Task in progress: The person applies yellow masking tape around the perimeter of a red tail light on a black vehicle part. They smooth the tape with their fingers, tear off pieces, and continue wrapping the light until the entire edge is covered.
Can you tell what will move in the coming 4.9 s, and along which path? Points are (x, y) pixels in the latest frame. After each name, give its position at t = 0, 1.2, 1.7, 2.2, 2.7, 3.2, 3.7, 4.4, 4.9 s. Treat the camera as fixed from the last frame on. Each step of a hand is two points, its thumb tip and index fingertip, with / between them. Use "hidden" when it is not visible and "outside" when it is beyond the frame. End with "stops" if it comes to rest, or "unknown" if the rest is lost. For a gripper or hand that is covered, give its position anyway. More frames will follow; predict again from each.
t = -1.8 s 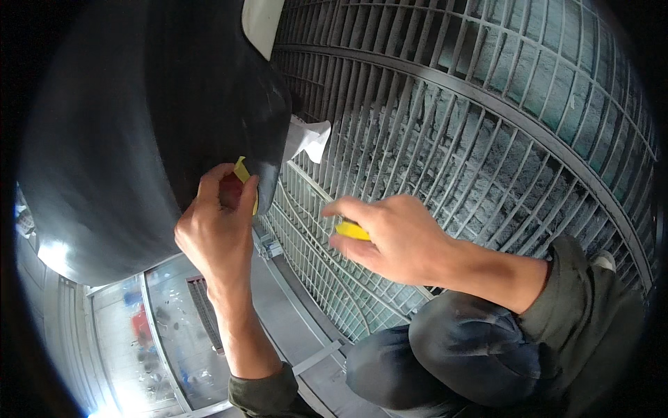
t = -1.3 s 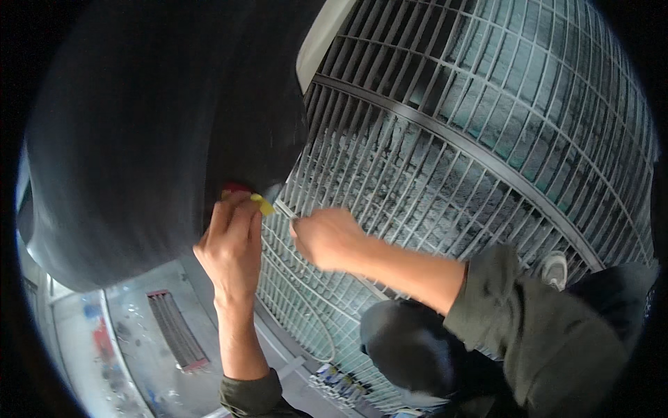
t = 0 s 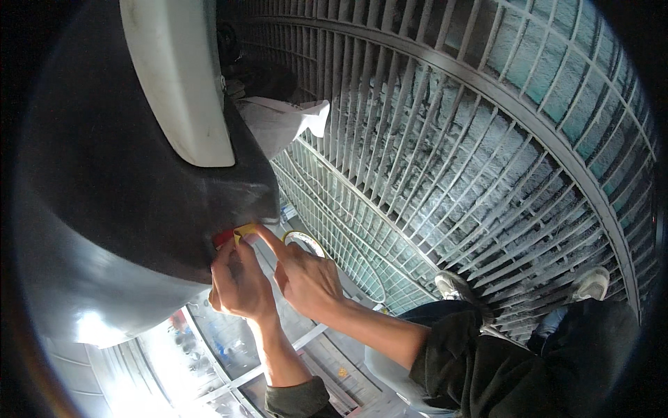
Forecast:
right hand: (284, 267)/(268, 221) (283, 267)/(268, 222) (280, 269)/(267, 222) (278, 277)/(271, 225) (277, 280)/(267, 228) (276, 276)/(266, 223) (280, 271)/(265, 220) (277, 271)/(259, 223) (283, 265)/(261, 219)

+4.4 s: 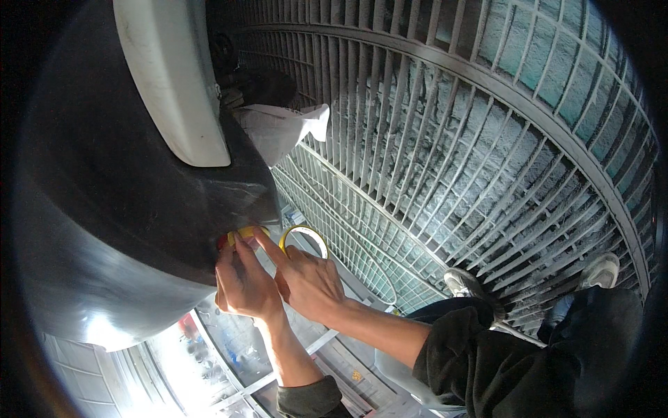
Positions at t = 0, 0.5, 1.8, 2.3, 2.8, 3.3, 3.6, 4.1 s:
yellow masking tape roll: (304, 247) (309, 239) (304, 244) (304, 241) (304, 245) (313, 234) stops
right hand: (283, 274)/(262, 226) (288, 267)/(264, 223) (283, 272)/(258, 224) (286, 266)/(256, 225) (296, 266)/(276, 222) (288, 264)/(268, 223) (289, 265)/(265, 222) (284, 267)/(259, 222)

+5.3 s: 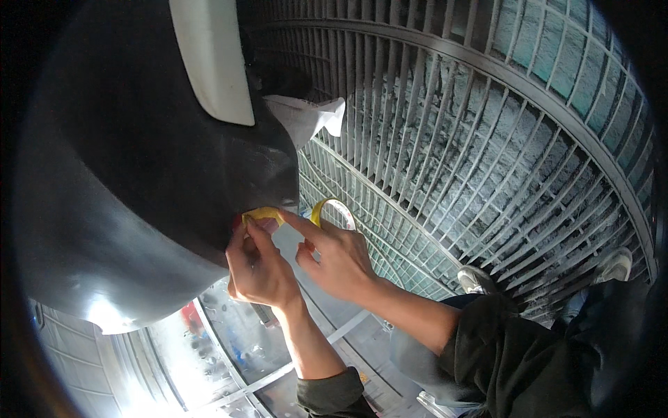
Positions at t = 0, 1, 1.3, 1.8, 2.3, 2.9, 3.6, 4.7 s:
yellow masking tape roll: (333, 219) (328, 219) (321, 218) (326, 226) (323, 220) (322, 221) (320, 220) (327, 203)
left hand: (248, 223)/(242, 222) (249, 221)/(243, 223) (247, 222)/(242, 225) (250, 222)/(241, 222) (258, 229)/(245, 225) (249, 228)/(241, 229) (247, 231)/(246, 237) (241, 223)/(260, 218)
right hand: (305, 246)/(288, 208) (299, 250)/(276, 205) (295, 251)/(269, 206) (299, 251)/(280, 205) (299, 252)/(273, 208) (297, 253)/(274, 207) (295, 254)/(267, 210) (295, 236)/(267, 203)

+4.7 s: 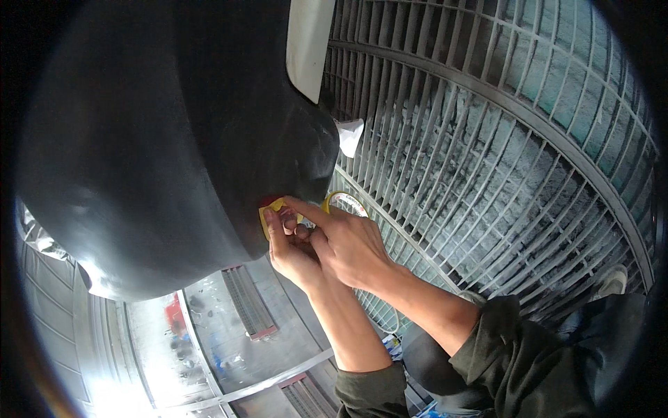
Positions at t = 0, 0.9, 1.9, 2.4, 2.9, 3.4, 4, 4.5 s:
yellow masking tape roll: (345, 209) (375, 198) (365, 208) (367, 213) (367, 216) (368, 217) (376, 218) hidden
left hand: (263, 217)/(281, 216) (280, 204)/(288, 212) (274, 234)/(282, 202) (275, 234)/(284, 200) (282, 236)/(289, 200) (284, 245)/(299, 211) (302, 227)/(306, 205) (306, 230)/(300, 200)
right hand: (312, 237)/(291, 203) (350, 218)/(340, 191) (342, 219)/(333, 209) (347, 219)/(337, 213) (348, 223)/(338, 217) (350, 221)/(341, 215) (363, 212)/(352, 208) (422, 167)/(413, 163)

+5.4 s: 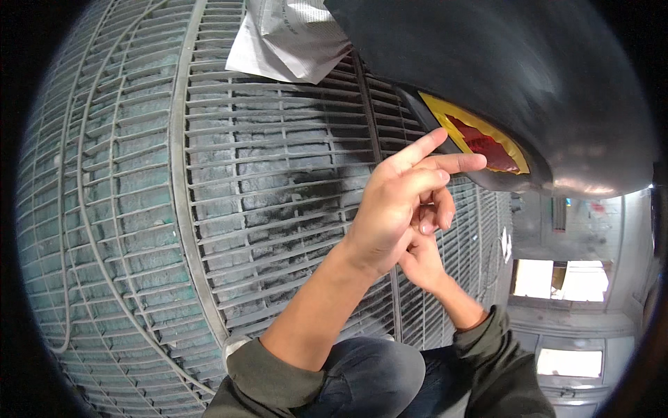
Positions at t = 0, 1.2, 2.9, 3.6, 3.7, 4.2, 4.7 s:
yellow masking tape roll: hidden (446, 243) (475, 243) (492, 226) (491, 232) (506, 213) (504, 207)
strip of yellow masking tape: hidden hidden (482, 192) (505, 171) (508, 169) (510, 163) (509, 162)
left hand: (440, 167)/(443, 131) (437, 254)/(440, 236) (492, 201)/(488, 189) (505, 183)/(521, 155) (494, 189)/(514, 162) (487, 177)/(518, 165) (486, 170)/(519, 161)
right hand: (391, 239)/(388, 234) (437, 259)/(451, 213) (491, 225)/(471, 196) (507, 177)/(504, 173) (507, 173)/(505, 172) (513, 170)/(511, 174) (514, 170)/(513, 174)

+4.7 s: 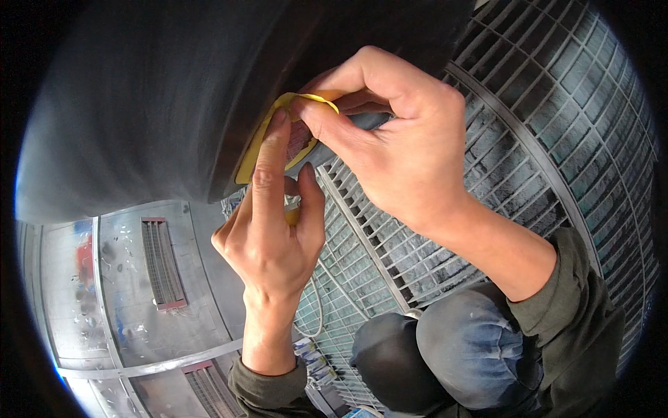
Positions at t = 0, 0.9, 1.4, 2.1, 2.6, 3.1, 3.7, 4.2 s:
yellow masking tape roll: (291, 216) hidden hidden (261, 241) (262, 244) hidden hidden hidden
strip of yellow masking tape: (304, 98) (296, 131) (298, 120) (273, 125) (276, 122) (277, 119) (278, 124) (278, 130)
left hand: (298, 168)/(275, 113) (285, 183)/(268, 124) (283, 185)/(261, 117) (265, 228)/(233, 135) (273, 231)/(234, 133) (262, 212)/(253, 112) (262, 228)/(257, 114) (263, 227)/(253, 116)
right hand: (304, 102)/(318, 100) (305, 150)/(306, 127) (305, 124)/(315, 115) (275, 122)/(286, 115) (274, 124)/(281, 123) (276, 130)/(279, 121) (287, 140)/(296, 122) (286, 139)/(289, 134)

